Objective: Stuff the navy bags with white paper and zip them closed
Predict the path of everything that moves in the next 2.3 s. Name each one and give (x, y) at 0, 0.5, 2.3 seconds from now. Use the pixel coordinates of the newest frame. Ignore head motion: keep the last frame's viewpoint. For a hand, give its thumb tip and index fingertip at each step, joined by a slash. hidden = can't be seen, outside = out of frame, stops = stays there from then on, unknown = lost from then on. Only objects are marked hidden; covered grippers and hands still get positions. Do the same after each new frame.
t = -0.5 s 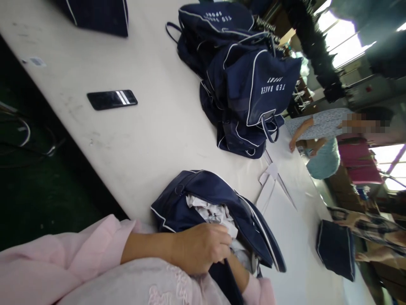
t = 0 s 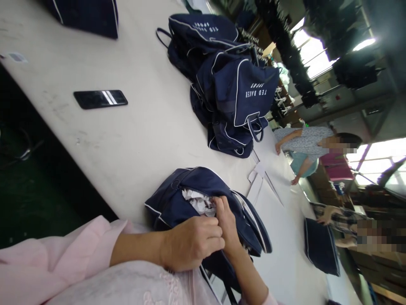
navy bag with white piping: (203, 212) (199, 216) (211, 218)
left hand: (217, 243)/(215, 254) (218, 239)/(217, 248) (197, 260)/(197, 260)
right hand: (215, 216)/(212, 204) (217, 226)/(207, 228) unknown

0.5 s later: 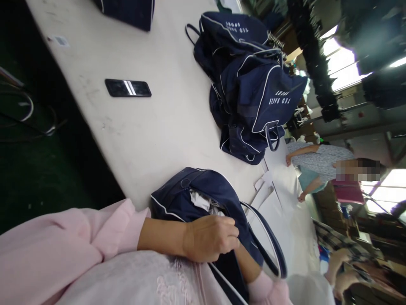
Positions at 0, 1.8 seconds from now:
navy bag with white piping: (209, 216) (223, 221)
left hand: (229, 244)/(227, 252) (206, 260)/(207, 260)

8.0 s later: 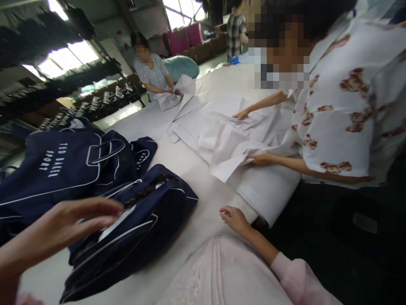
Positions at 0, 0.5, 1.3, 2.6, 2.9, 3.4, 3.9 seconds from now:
navy bag with white piping: (133, 233) (146, 232) (150, 234) (160, 230) (163, 224) (164, 228) (164, 228)
crumpled white paper: (114, 225) (125, 231) (131, 237) (133, 235) (137, 234) (141, 244) (146, 254)
left hand: (120, 227)/(122, 212) (181, 216)/(179, 208) (192, 201)/(186, 198) (194, 198)/(196, 202) (191, 190)/(187, 185) (179, 184)/(185, 179) (184, 186)/(189, 184)
right hand: (222, 215)/(219, 214) (212, 223)/(209, 209) (206, 215)/(205, 194) (215, 215)/(211, 193) (216, 189)/(209, 185) (185, 185)/(186, 190) (190, 192)/(191, 198)

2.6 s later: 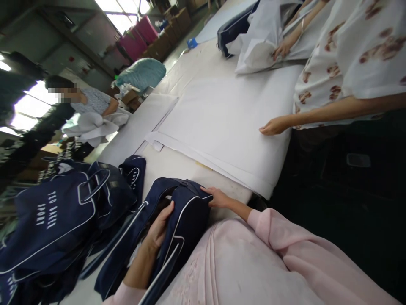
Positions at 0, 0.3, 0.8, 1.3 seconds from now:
crumpled white paper: (136, 252) (139, 251) (143, 259) (151, 266)
left hand: (177, 202)/(182, 203) (172, 195)/(170, 190) (160, 193)/(163, 187) (168, 193)/(170, 189)
right hand: (209, 206)/(201, 188) (201, 184)/(195, 182) (165, 193)/(168, 197) (171, 197)/(175, 202)

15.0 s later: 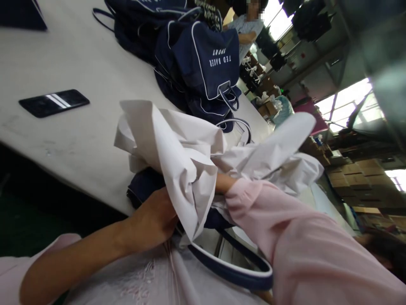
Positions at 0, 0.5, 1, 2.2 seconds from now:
navy bag with white piping: (181, 212) (160, 206) (162, 212) (191, 205)
left hand: (189, 211)/(192, 211) (193, 208)/(188, 219) (179, 215)/(185, 220) (190, 162)/(195, 166)

